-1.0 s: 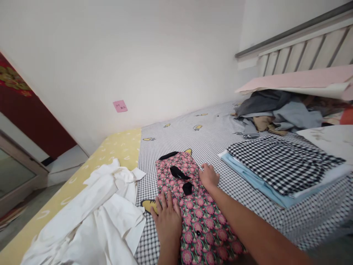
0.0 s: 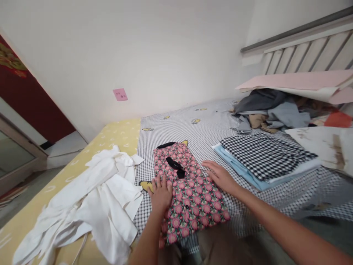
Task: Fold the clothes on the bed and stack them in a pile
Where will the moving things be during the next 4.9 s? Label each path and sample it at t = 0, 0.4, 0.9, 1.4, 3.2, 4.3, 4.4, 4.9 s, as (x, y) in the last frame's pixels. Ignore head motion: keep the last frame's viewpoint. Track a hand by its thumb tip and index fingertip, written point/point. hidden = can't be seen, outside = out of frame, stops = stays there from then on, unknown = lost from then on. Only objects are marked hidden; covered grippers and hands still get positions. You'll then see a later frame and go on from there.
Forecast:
pink floral shirt with black collar: (186, 190) (184, 190) (183, 190) (182, 188) (181, 189) (178, 190) (177, 190) (177, 187)
left hand: (168, 182)/(164, 175) (136, 220)/(148, 203) (154, 221)/(169, 203) (153, 216)/(167, 199) (153, 168)/(160, 174) (147, 205)/(150, 209) (141, 203)/(145, 201) (170, 185)/(166, 175)
right hand: (207, 170)/(199, 165) (236, 196)/(216, 190) (231, 201)/(210, 199) (222, 207)/(201, 198) (188, 160)/(187, 150) (179, 178)/(177, 170) stops

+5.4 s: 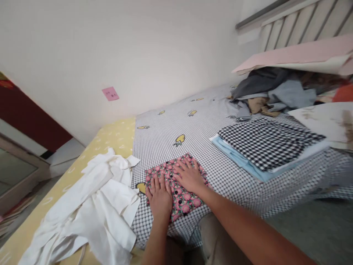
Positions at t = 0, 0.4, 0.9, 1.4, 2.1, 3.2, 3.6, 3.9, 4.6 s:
left hand: (167, 184)/(162, 175) (168, 184)/(161, 175) (170, 185)/(161, 175) (168, 184)/(160, 175) (169, 185)/(161, 176) (170, 185)/(161, 176) (169, 188)/(161, 179) (164, 200)/(157, 189) (165, 211)/(157, 197)
right hand: (174, 175)/(173, 166) (174, 174)/(173, 165) (180, 174)/(177, 164) (209, 164)/(203, 160) (205, 167)/(203, 163) (191, 182)/(186, 172) (191, 182)/(186, 172) (192, 182)/(187, 172) (190, 225)/(174, 190)

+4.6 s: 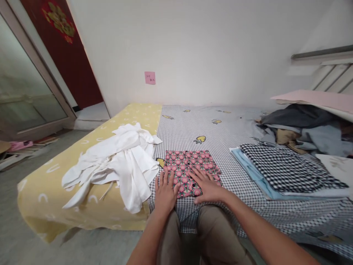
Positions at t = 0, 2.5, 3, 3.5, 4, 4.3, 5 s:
pink floral shirt with black collar: (191, 172) (209, 163) (207, 169) (201, 170) stops
right hand: (194, 203)/(188, 173) (203, 171)/(204, 168) (201, 193)/(198, 191) (210, 175)/(208, 163) (230, 167)/(228, 161) (230, 168)/(227, 165) (232, 167)/(230, 161)

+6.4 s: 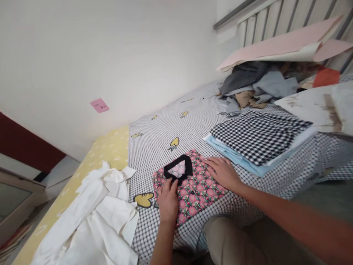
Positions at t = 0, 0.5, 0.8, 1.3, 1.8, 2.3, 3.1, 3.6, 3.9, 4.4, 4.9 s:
left hand: (171, 189)/(176, 179) (171, 186)/(169, 176) (171, 185)/(168, 175) stops
right hand: (209, 167)/(203, 162) (209, 167)/(203, 162) (216, 164)/(207, 158) (217, 166)/(210, 167) (211, 165)/(209, 165) (213, 166)/(209, 165) (214, 166)/(206, 162) (211, 166)/(206, 159) (209, 164)/(207, 159) (209, 165)/(209, 167) (210, 173)/(203, 172)

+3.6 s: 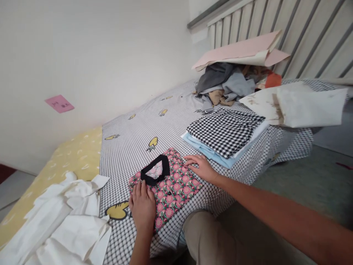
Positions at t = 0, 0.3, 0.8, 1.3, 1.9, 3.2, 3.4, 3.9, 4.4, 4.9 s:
right hand: (187, 165)/(183, 158) (186, 163)/(184, 158) (186, 164)/(186, 166) (187, 172)/(180, 172) (189, 171)/(181, 173) (187, 165)/(186, 167) (185, 169)/(184, 170) (183, 173)/(184, 176) (178, 179)/(184, 177) (189, 162)/(184, 155)

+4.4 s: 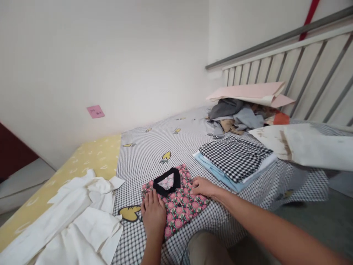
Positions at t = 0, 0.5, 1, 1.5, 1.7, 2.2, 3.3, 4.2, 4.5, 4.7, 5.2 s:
left hand: (158, 200)/(154, 191) (158, 201)/(155, 192) (159, 200)/(156, 191) (130, 219)/(136, 212) (145, 225)/(148, 214) (146, 232)/(146, 220) (148, 234)/(141, 222) (151, 253)/(147, 239) (155, 248)/(148, 237) (157, 248)/(153, 239) (164, 249)/(160, 235)
right hand: (188, 192)/(194, 192) (200, 179)/(196, 171) (190, 189)/(186, 179) (190, 190)/(187, 181) (190, 188)/(188, 180) (191, 188)/(189, 181) (191, 184)/(185, 177) (172, 200)/(169, 190) stops

